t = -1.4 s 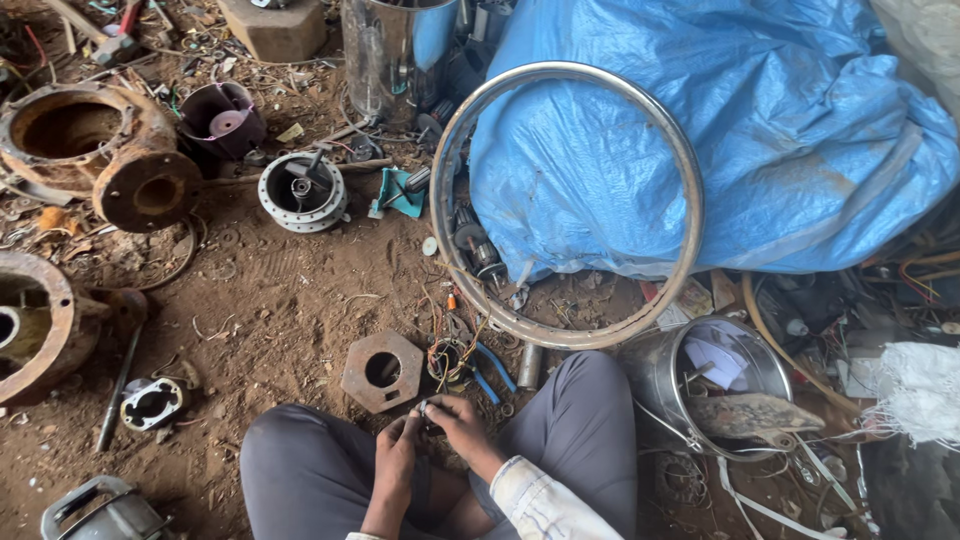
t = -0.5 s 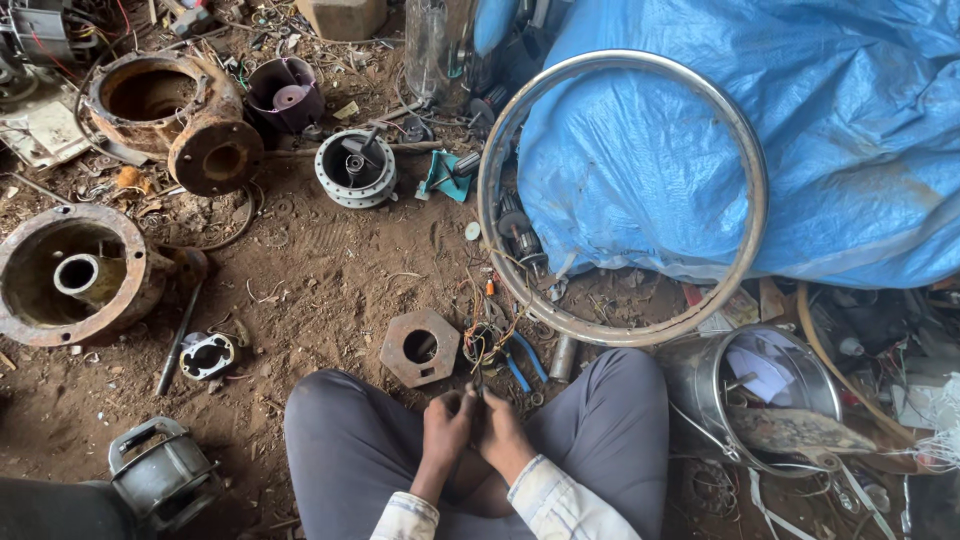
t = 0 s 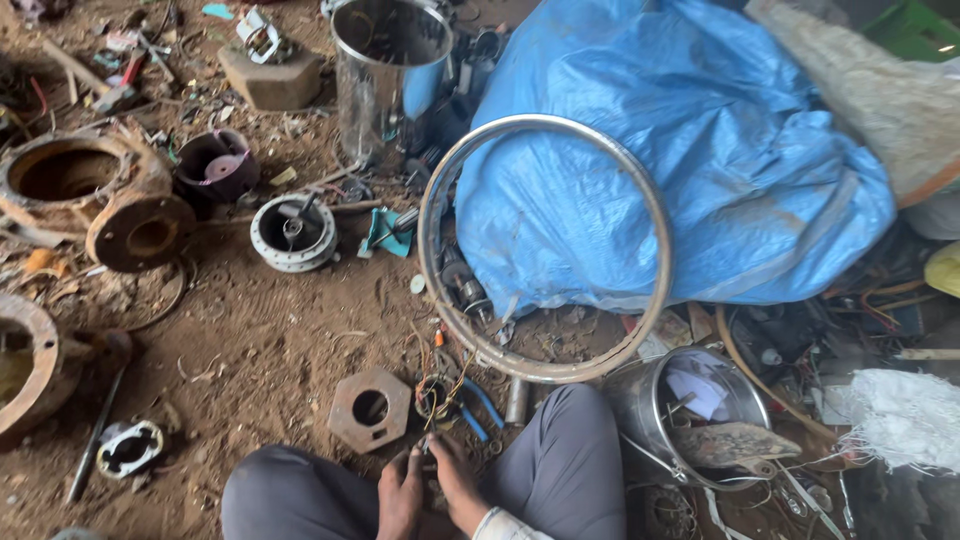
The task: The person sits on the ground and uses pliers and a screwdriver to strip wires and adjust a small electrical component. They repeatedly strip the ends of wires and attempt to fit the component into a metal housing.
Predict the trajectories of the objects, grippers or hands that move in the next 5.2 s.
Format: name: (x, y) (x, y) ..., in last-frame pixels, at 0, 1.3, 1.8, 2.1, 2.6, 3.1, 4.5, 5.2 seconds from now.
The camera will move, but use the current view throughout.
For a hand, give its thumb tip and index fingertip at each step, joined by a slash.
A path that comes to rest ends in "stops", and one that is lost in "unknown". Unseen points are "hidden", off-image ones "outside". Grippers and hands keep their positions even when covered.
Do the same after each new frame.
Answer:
small black electrical component: (423, 444) (455, 452) (440, 430) (435, 438) (441, 435) (427, 431) (446, 432) (454, 437)
bundle of colored wires: (441, 393) (458, 390) (467, 382) stops
left hand: (416, 451)/(420, 446) (454, 455)/(452, 465) (436, 441)/(435, 425) (437, 444)/(443, 429) (440, 442)/(436, 428) (433, 439)/(429, 431) (448, 440)/(445, 427) (454, 445)/(452, 435)
right hand: (434, 440)/(425, 443) (471, 443)/(464, 446) (478, 430)/(470, 426) (477, 429)/(470, 427) (474, 427)/(465, 422) (475, 436)/(481, 439) (454, 443)/(452, 429) (456, 444)/(459, 437)

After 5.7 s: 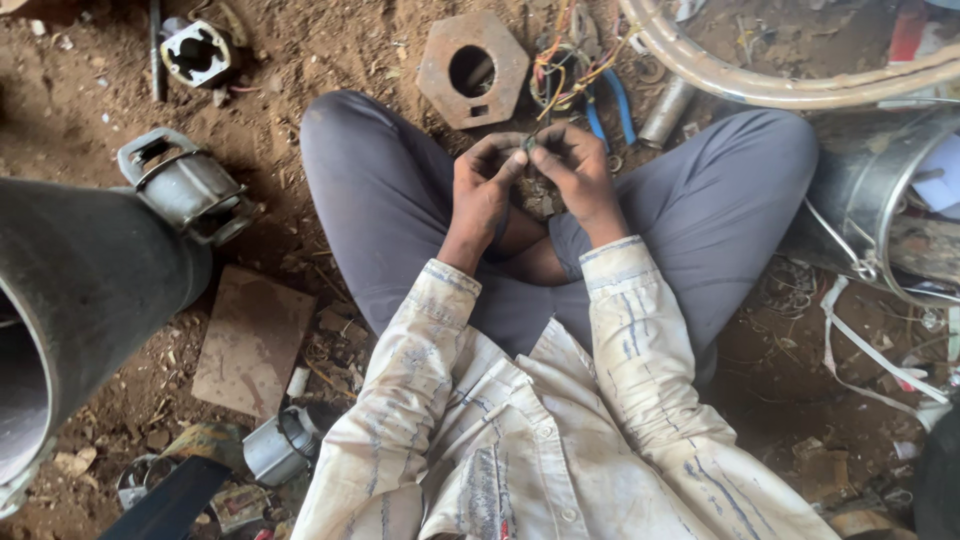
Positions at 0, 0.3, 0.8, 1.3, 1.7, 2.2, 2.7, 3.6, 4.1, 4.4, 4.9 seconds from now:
small black electrical component: (530, 144) (526, 142) (523, 150) (529, 150) (523, 155) (519, 144) (522, 149) (503, 133) (516, 139) (517, 156) (518, 158)
left hand: (526, 154)/(527, 141) (526, 156)/(523, 140) (522, 159)/(523, 136) (527, 153)/(522, 142) (520, 152)/(515, 144) (515, 151)/(510, 132) (515, 157)/(513, 133) (502, 140)/(503, 114) (514, 155)/(509, 131) (519, 165)/(513, 144) (512, 167)/(511, 144)
right hand: (532, 152)/(535, 148) (533, 151)/(533, 140) (533, 160)/(535, 141) (529, 165)/(534, 148) (520, 159)/(533, 148) (528, 158)/(526, 137) (524, 166)/(526, 145) (531, 157)/(535, 150) (530, 149)/(536, 122) (520, 159)/(526, 142) (520, 165)/(528, 147)

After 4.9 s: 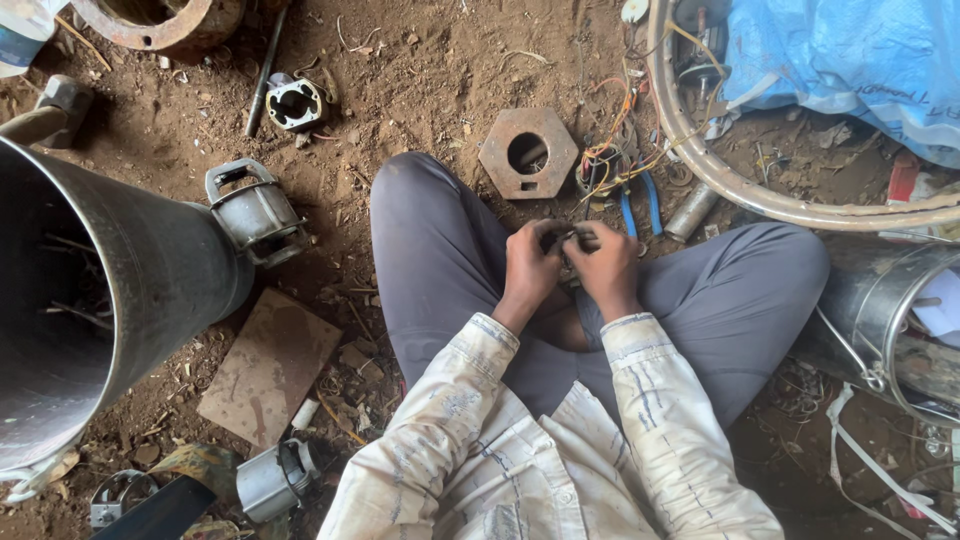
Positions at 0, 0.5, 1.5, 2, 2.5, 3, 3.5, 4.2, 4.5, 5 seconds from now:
small black electrical component: (567, 235) (565, 234) (575, 224) (579, 231) (581, 225) (589, 235) (571, 240) (572, 224) stops
left hand: (561, 242)/(564, 222) (557, 232)/(557, 219) (569, 224)/(573, 216) (575, 230)/(570, 227) (572, 229)/(578, 224) (583, 239)/(587, 239) (568, 235)/(577, 228) (568, 224)/(575, 206) stops
right hand: (568, 242)/(577, 228) (573, 238)/(575, 231) (584, 230)/(580, 225) (588, 232)/(588, 230) (589, 231)/(591, 212) (600, 235)/(600, 227) (618, 226)/(608, 223) (588, 238)/(582, 231) (581, 240)/(580, 228) (576, 244)/(581, 236)

